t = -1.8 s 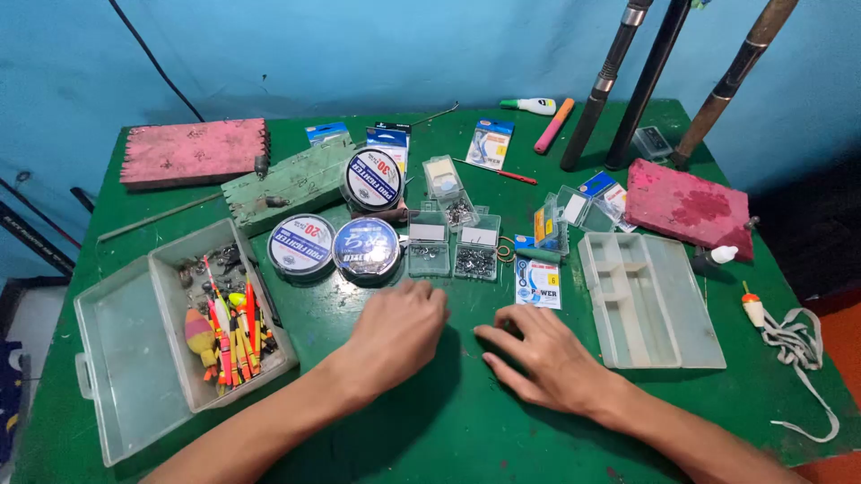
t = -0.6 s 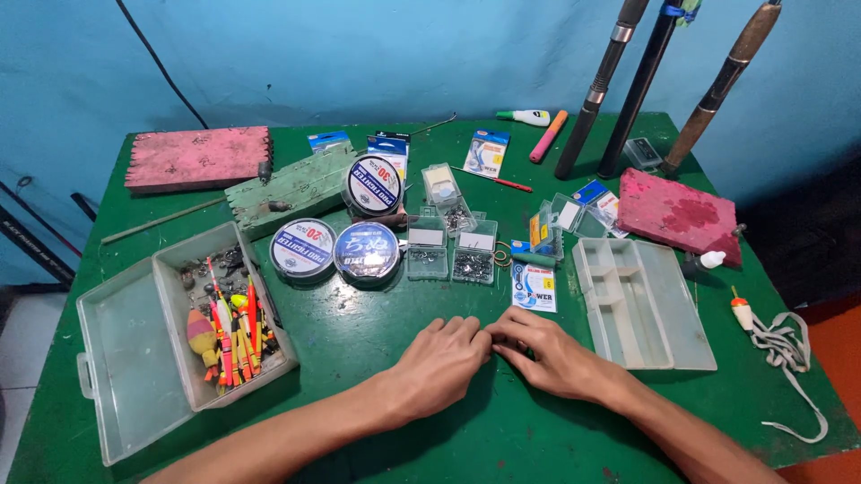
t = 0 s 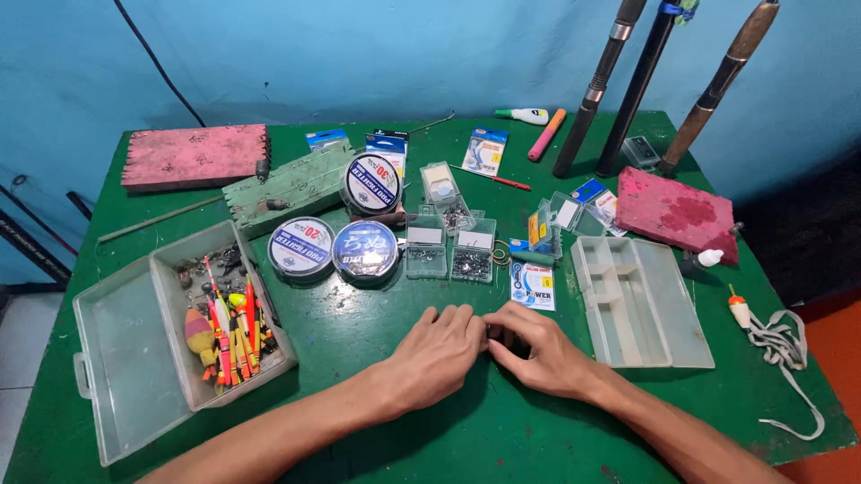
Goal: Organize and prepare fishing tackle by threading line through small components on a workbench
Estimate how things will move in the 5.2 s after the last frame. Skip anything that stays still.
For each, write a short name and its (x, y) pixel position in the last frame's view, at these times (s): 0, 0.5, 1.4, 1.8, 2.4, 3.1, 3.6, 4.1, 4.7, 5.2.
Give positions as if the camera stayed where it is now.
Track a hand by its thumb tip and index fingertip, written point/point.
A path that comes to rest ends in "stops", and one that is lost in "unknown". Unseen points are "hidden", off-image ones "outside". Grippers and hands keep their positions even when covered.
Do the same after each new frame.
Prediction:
left hand: (473, 346)/(469, 334) (483, 335)/(471, 327) (448, 322)/(446, 317) (433, 319)/(432, 317) (435, 333)/(429, 327) (442, 328)/(433, 325) (446, 326)/(436, 327) (453, 339)/(437, 327) (410, 331)/(402, 329) (406, 347)/(409, 337)
right hand: (495, 347)/(479, 328) (494, 343)/(486, 341) (481, 340)/(476, 339) (466, 346)/(463, 343) (468, 350)/(464, 345) (464, 351)/(464, 347) (490, 332)/(480, 329) (477, 354)/(465, 349) (465, 358)/(454, 354) (464, 360)/(453, 354)

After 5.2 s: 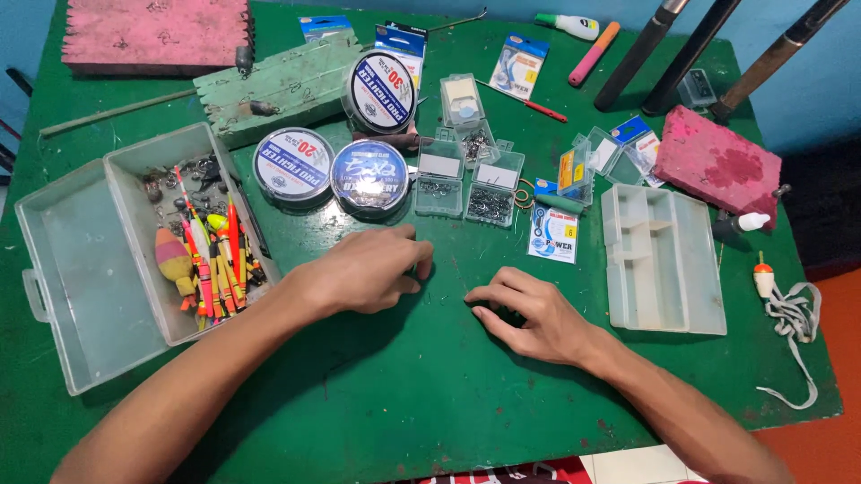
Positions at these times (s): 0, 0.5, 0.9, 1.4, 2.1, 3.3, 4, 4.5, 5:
left hand: (411, 287)/(415, 276) (405, 286)/(403, 279) (400, 283)/(403, 272) (429, 325)/(426, 311) (410, 290)/(401, 291) (420, 287)/(396, 299) (417, 287)/(391, 294) (420, 289)/(400, 294) (417, 288)/(402, 290)
right hand: (479, 309)/(467, 302) (478, 309)/(467, 302) (478, 310)/(467, 301) (462, 331)/(456, 325) (459, 323)/(453, 320) stops

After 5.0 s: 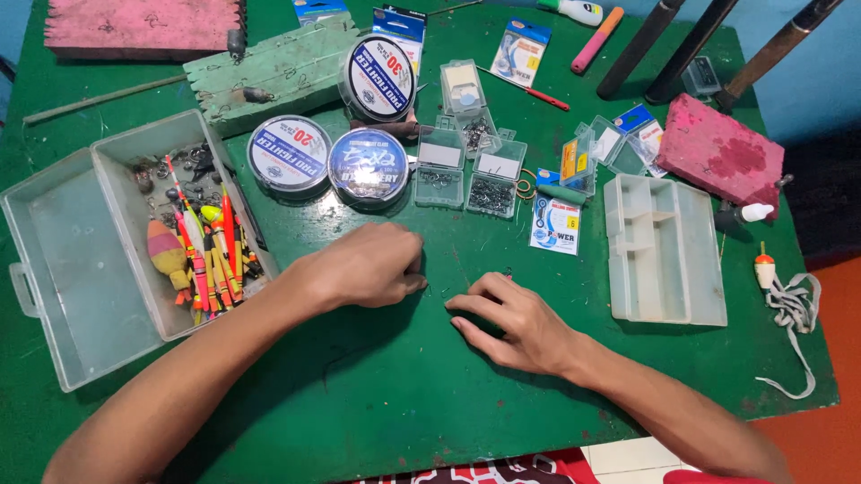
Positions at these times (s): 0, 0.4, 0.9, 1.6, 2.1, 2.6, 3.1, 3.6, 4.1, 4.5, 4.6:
small dark fishing hook: hidden hidden hidden hidden hidden (521, 276) (514, 275) (521, 276) (525, 271) (475, 263) hidden
left hand: (416, 279)/(400, 281) (414, 274)/(400, 279) (411, 288)/(419, 279) (450, 257)/(441, 258) (487, 182)/(487, 188) (488, 273)/(482, 265) (498, 274)/(496, 259) (512, 274)/(508, 286) (515, 270)/(511, 276) (460, 265)/(448, 272) (423, 275)/(407, 281)
right hand: (459, 318)/(448, 307) (460, 319)/(447, 308) (461, 318)/(448, 307) (515, 291)/(507, 269) (526, 291)/(517, 277) (535, 282)/(531, 272) (524, 287)/(522, 275) (522, 284)/(522, 278) (528, 274)/(530, 271) (541, 266)/(549, 298) (535, 276)/(544, 316)

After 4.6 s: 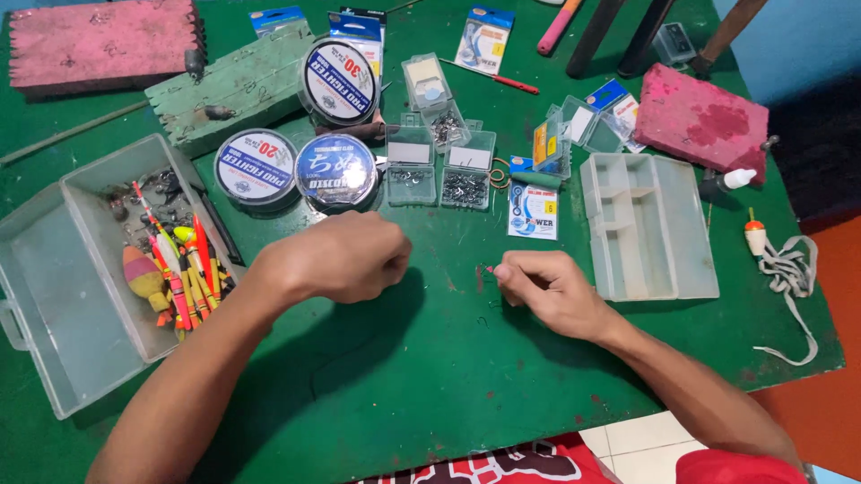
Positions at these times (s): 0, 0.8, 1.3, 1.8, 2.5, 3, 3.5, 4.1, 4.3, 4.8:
left hand: (392, 276)/(376, 283) (383, 293)/(377, 292) (402, 277)/(391, 283) (394, 287)/(376, 285) (388, 290)/(372, 285) (382, 322)/(368, 300) (378, 316)/(359, 300) (390, 324)/(376, 308) (399, 308)/(389, 303) (401, 301)/(406, 297)
right hand: (500, 268)/(513, 306) (474, 302)/(487, 306) (480, 301)/(491, 315) (488, 282)/(478, 300) (483, 308)/(519, 325) (457, 329)/(451, 325) (443, 328)/(429, 312) (442, 341)/(429, 305) (444, 333)/(433, 293) (454, 330)/(441, 289)

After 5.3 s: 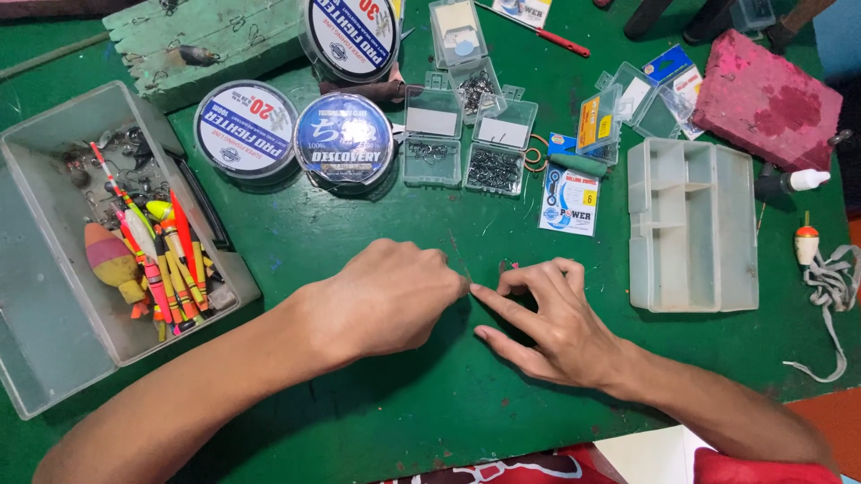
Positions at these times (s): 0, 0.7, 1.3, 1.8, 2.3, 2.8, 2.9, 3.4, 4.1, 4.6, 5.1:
left hand: (420, 298)/(420, 303) (417, 289)/(428, 282) (405, 275)/(427, 253) (403, 281)/(432, 257) (436, 302)/(444, 290) (461, 305)/(467, 291) (463, 307)/(465, 293) (421, 181)/(428, 173) (460, 231)/(455, 216) (501, 317)/(488, 318) (467, 303)/(460, 293)
right hand: (479, 328)/(473, 291) (476, 331)/(469, 287) (481, 317)/(457, 288) (482, 311)/(457, 284) (496, 335)/(475, 313) (518, 324)/(532, 311) (518, 320)/(534, 314) (521, 337)/(524, 316) (525, 311)/(537, 306) (533, 307)/(522, 294) (537, 288)/(528, 278)

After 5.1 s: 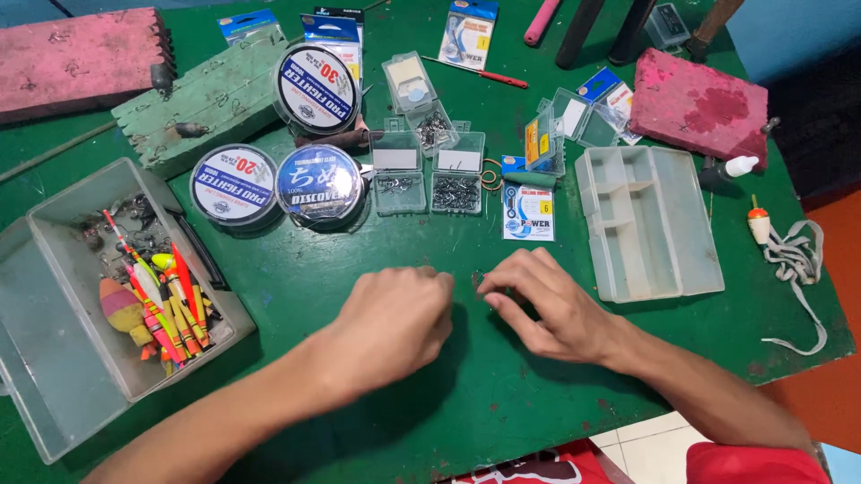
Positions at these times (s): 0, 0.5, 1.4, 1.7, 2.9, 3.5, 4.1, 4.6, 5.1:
small dark fishing hook: hidden hidden (444, 324) (450, 321) (440, 323) (381, 303) (382, 295) (391, 302) (390, 306)
left hand: (435, 318)/(429, 310) (428, 312)/(394, 316) (397, 374)/(430, 320) (404, 366)/(433, 322) (384, 364)/(429, 320) (325, 351)/(366, 295) (326, 336)/(366, 282) (334, 339)/(376, 288) (332, 354)/(366, 298)
right hand: (487, 294)/(478, 286) (483, 329)/(473, 319) (476, 341)/(450, 318) (469, 323)/(455, 315) (470, 309)/(455, 295) stops

